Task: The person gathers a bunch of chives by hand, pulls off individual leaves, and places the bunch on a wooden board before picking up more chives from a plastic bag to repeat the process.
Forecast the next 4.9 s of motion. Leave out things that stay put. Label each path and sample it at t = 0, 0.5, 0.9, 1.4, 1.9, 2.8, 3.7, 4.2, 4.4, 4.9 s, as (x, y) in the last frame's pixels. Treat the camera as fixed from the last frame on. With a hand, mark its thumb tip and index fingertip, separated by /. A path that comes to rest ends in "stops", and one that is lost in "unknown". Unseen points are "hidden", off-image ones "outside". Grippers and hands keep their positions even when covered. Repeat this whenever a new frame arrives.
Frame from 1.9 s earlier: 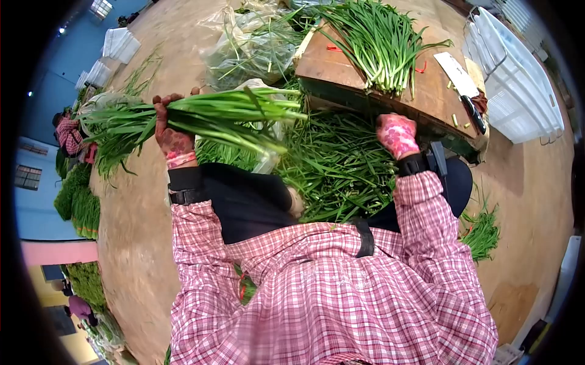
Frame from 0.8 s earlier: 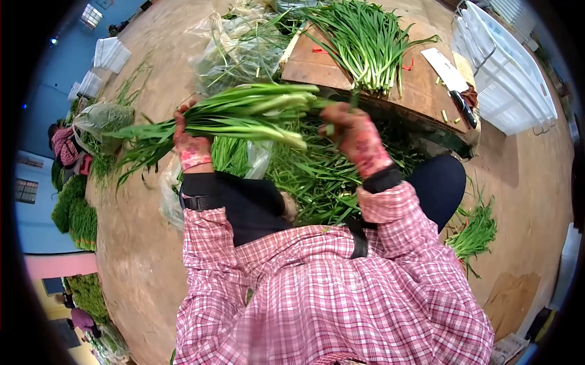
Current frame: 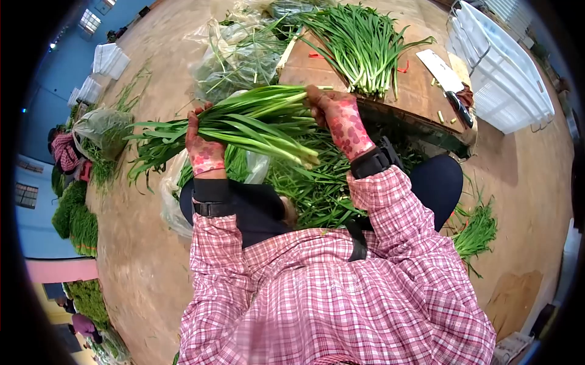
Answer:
bunch of green chives: (229, 122) (222, 121) (212, 122) (202, 119) (209, 116) (219, 118) (224, 123) (200, 124) (200, 129) (204, 128)
left hand: (189, 115)/(198, 111) (180, 116)/(188, 108) (171, 115)/(179, 111) (158, 120)/(162, 115) (167, 114)/(173, 106) (180, 110)/(188, 104) (171, 120)/(174, 108) (146, 128)/(148, 113) (144, 132)/(143, 118) (147, 131)/(148, 114)
right hand: (309, 89)/(310, 104) (330, 115)/(326, 120) (336, 124)/(341, 123) (361, 139)/(368, 140) (328, 133)/(331, 132) (286, 132)/(286, 131) (299, 117)/(291, 115) (298, 139)/(301, 139) (304, 142)/(307, 143) (307, 140)/(309, 137)

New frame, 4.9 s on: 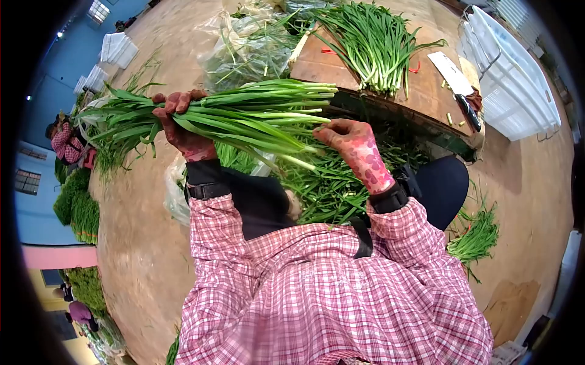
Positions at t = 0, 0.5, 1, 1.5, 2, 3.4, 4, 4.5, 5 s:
bunch of green chives: (215, 115) (217, 117) (209, 112) (215, 111) (224, 91) (266, 96) (239, 101) (234, 105) (229, 105)
left hand: (156, 115)/(158, 99) (161, 113)/(162, 99) (147, 115)/(146, 103) (155, 109)/(154, 96) (182, 73)/(194, 67) (256, 65)/(266, 64) (216, 80)/(221, 77) (211, 89)/(215, 86) (211, 104)/(211, 93)
right hand: (318, 132)/(320, 130) (302, 155)/(301, 150) (305, 141)/(298, 132) (328, 103)/(325, 102) (282, 148)/(299, 146) (284, 124)/(282, 117) (318, 116)/(322, 111) (333, 127)/(338, 128) (367, 136)/(373, 133)

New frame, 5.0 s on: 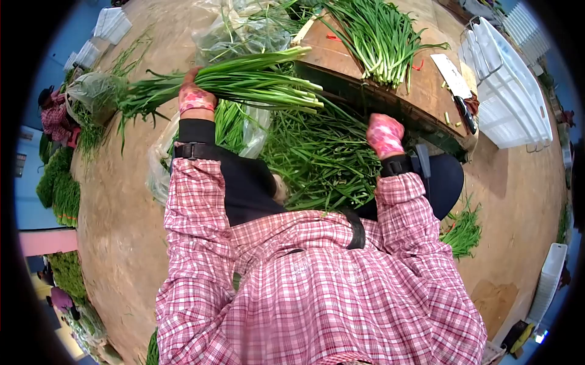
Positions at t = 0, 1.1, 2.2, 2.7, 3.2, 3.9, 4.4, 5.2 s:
bunch of green chives: (222, 81) (227, 80) (220, 77) (221, 79) (224, 80) (224, 80) (190, 86) (331, 66)
left hand: (204, 78)/(205, 67) (196, 55)/(204, 56) (182, 58)/(188, 56) (193, 63)/(196, 60) (193, 65)/(198, 60) (198, 60)/(199, 58) (170, 67)/(168, 64) (289, 36)/(292, 44)
right hand: (363, 125)/(370, 123) (313, 124)/(307, 127) (309, 114)/(313, 119) (330, 100)/(331, 94) (315, 108)/(319, 112) (300, 100)/(304, 96) (326, 95)/(353, 57) (330, 103)/(318, 108)

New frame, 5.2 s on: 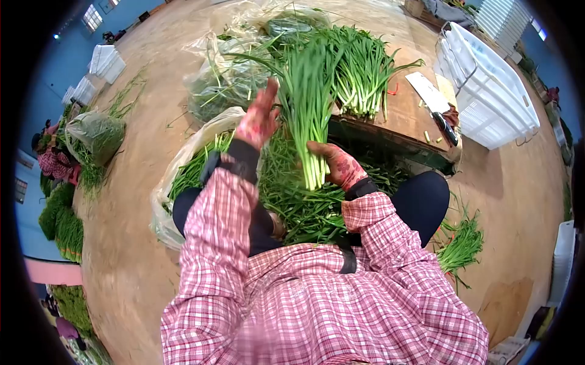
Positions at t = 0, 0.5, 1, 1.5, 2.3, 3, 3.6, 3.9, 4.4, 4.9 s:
bunch of green chives: (309, 109) (312, 124) (302, 119) (303, 127) (313, 130) (309, 135) (326, 117) (314, 114) (302, 7) (301, 24)
single chive leaf: hidden hidden hidden hidden (273, 129) (274, 158) (221, 221) hidden hidden hidden
left hand: (268, 87)/(273, 91) (316, 143)/(335, 144) (324, 160)/(309, 146) (319, 161)/(303, 147) (291, 138)/(292, 141) (287, 150)/(294, 149) (217, 195)/(234, 185) (309, 148)/(303, 132) (317, 24)/(304, 7) (320, 48)/(311, 36)
right hand: (312, 145)/(302, 150) (321, 165)/(311, 181) (306, 118)/(308, 103) (351, 150)/(362, 139) (316, 137)/(305, 142) (326, 127)/(302, 140) (324, 141)/(320, 140) (316, 145)/(310, 136) (301, 56)/(297, 43) (303, 68)/(296, 59)

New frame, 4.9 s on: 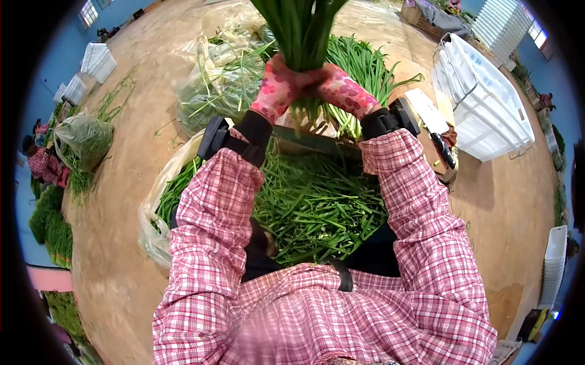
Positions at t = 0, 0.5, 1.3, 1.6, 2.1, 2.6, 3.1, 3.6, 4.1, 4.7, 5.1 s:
bunch of green chives: (303, 38) (231, 110) (226, 136) (228, 140) (219, 139) (221, 142) (273, 137) (286, 143) (372, 39) (349, 77) (356, 90)
left hand: (323, 68)/(312, 53) (225, 98)/(234, 92) (208, 124)/(216, 118) (207, 126)/(214, 119) (217, 131)/(222, 126) (226, 133)/(230, 128) (269, 147)/(279, 140) (301, 167)/(308, 161) (370, 49)/(370, 40) (368, 93)/(352, 68) (351, 97)/(336, 73)
right hand: (301, 90)/(294, 79) (337, 150)/(334, 141) (337, 148)/(333, 140) (317, 157)/(317, 159) (332, 141)/(318, 138) (303, 166)/(328, 119) (302, 202)/(309, 186) (298, 211)/(312, 191) (360, 81)/(364, 88) (348, 133)/(345, 115) (374, 113)/(382, 113)

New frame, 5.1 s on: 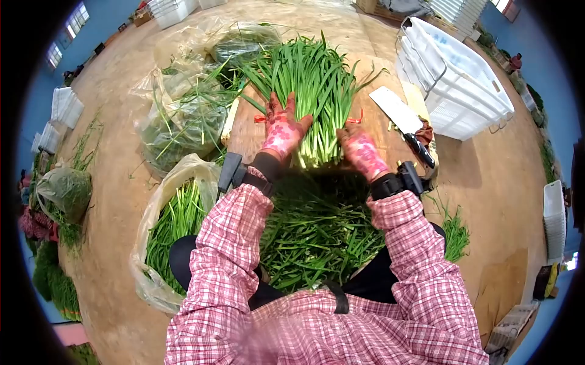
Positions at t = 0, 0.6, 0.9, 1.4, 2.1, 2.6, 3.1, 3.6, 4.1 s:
bunch of green chives: (315, 105) (310, 92) stops
bunch of green chives: hidden hidden (194, 221) (204, 221) (210, 224) (203, 221) (203, 216) (206, 216) (127, 172)
left hand: (309, 117)/(289, 92) (162, 151)/(164, 146) (176, 201)/(173, 210) (197, 197)/(181, 193) (199, 197)/(197, 194) (188, 189)/(183, 188) (192, 190)/(191, 187) (201, 197)/(194, 188) (158, 199)/(154, 194)
right hand: (337, 130)/(346, 126) (262, 190)/(263, 185) (213, 202)/(214, 203) (204, 194)/(211, 192) (195, 188)/(204, 189) (198, 189)/(204, 185) (199, 193)/(200, 190) (189, 185)/(189, 181) (132, 120)/(138, 111)

